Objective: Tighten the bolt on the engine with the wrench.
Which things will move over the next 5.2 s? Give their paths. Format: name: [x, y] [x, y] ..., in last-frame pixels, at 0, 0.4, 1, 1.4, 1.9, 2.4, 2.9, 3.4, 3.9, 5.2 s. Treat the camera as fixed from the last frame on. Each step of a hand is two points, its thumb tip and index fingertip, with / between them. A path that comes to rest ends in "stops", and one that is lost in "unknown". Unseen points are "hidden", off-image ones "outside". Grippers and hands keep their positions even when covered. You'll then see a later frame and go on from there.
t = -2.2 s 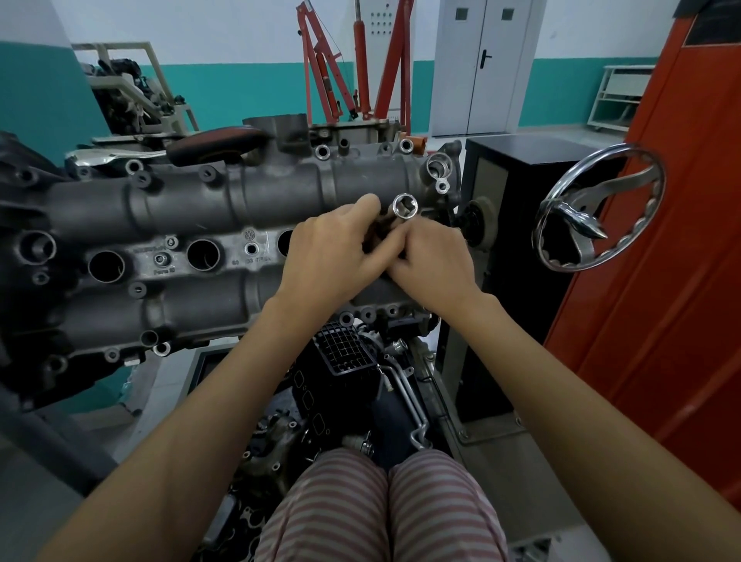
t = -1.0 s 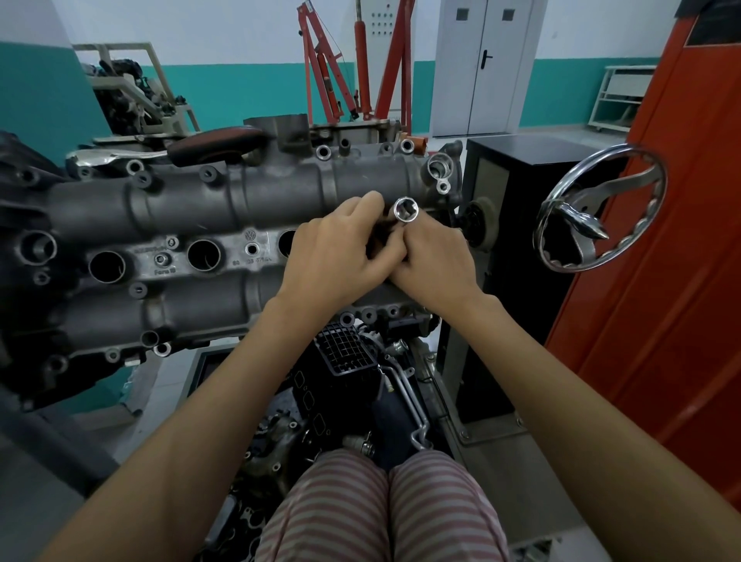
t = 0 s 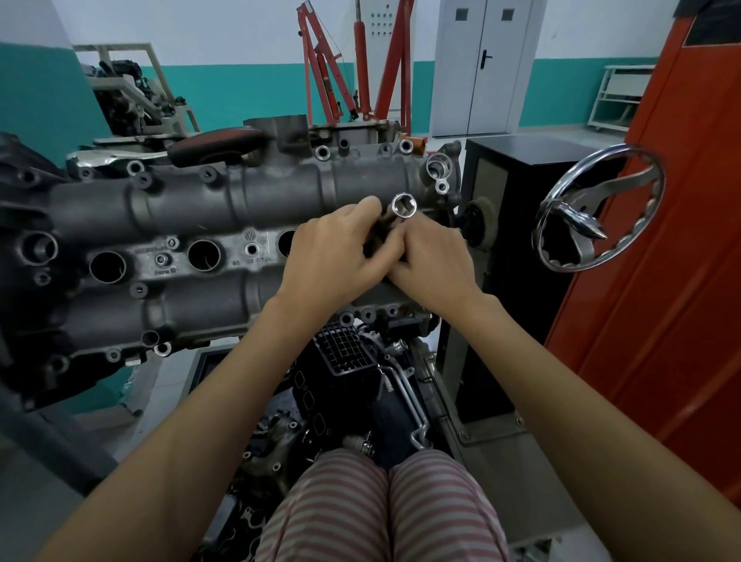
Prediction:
left hand: [401, 220]/[371, 228] [402, 218]/[365, 238] [401, 220]/[368, 235] [402, 218]/[362, 245] [401, 221]/[368, 235] [400, 217]/[371, 228] [400, 220]/[370, 225] [398, 219]/[371, 225] [399, 220]/[371, 226] [401, 218]/[369, 232]

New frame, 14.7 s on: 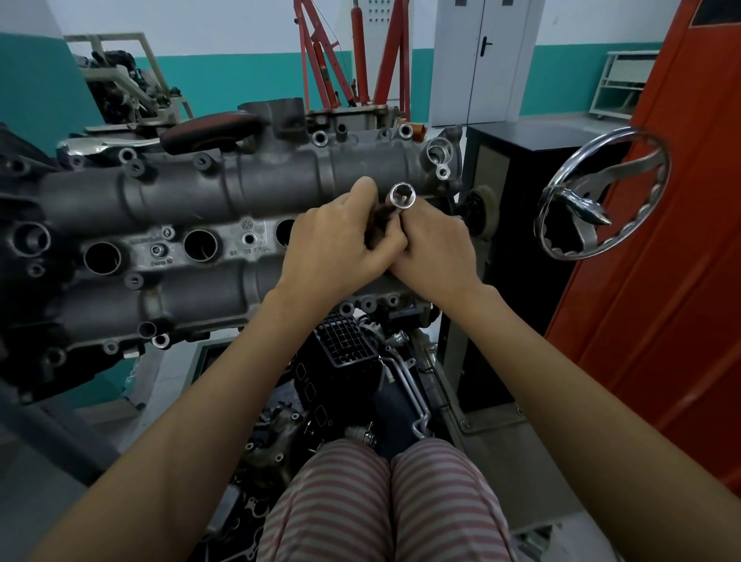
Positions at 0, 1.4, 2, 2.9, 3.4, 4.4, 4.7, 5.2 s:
left hand: [395, 210]/[367, 212] [398, 205]/[367, 224] [395, 212]/[365, 212] [397, 210]/[370, 211] [402, 206]/[363, 229] [396, 207]/[370, 220] stops

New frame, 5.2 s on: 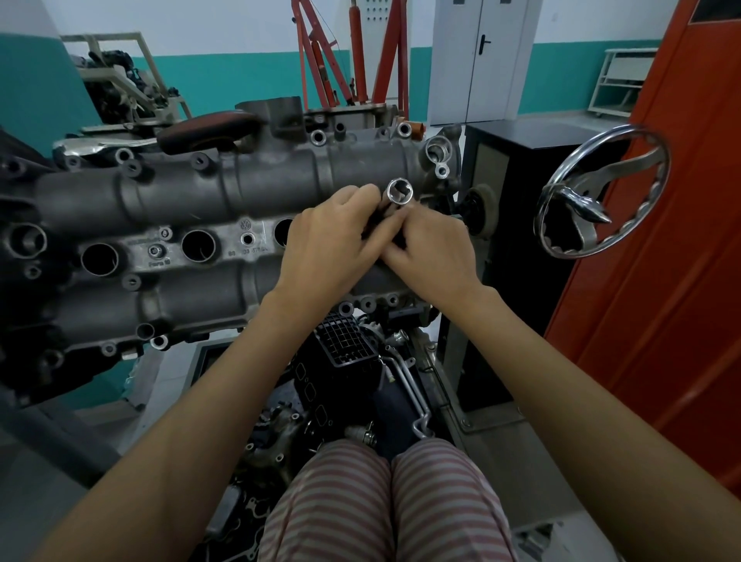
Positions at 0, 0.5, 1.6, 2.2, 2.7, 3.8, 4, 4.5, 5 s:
right hand: [371, 226]/[388, 226] [374, 221]/[390, 212] [372, 220]/[388, 212] [374, 222]/[390, 218] [378, 222]/[390, 221] [375, 222]/[387, 223] [379, 223]/[393, 218] [375, 224]/[387, 230] [373, 226]/[385, 231]

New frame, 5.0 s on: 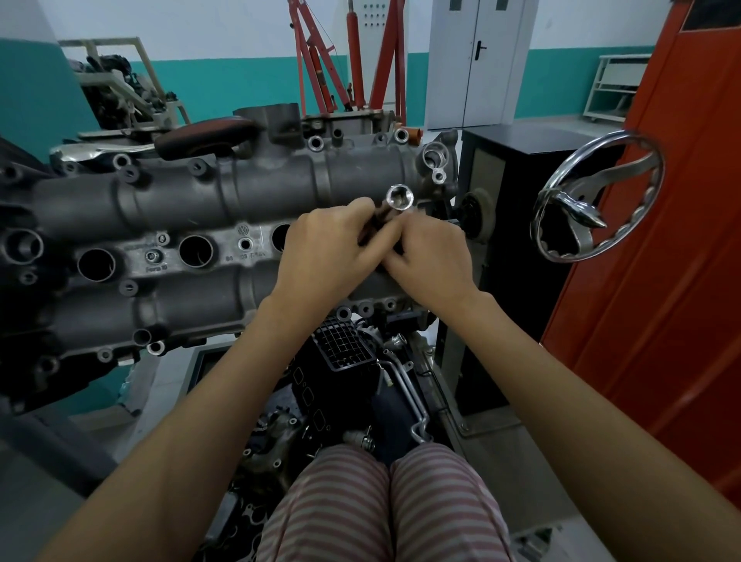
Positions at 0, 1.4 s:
left hand: [399, 212]/[362, 233] [398, 214]/[369, 213]

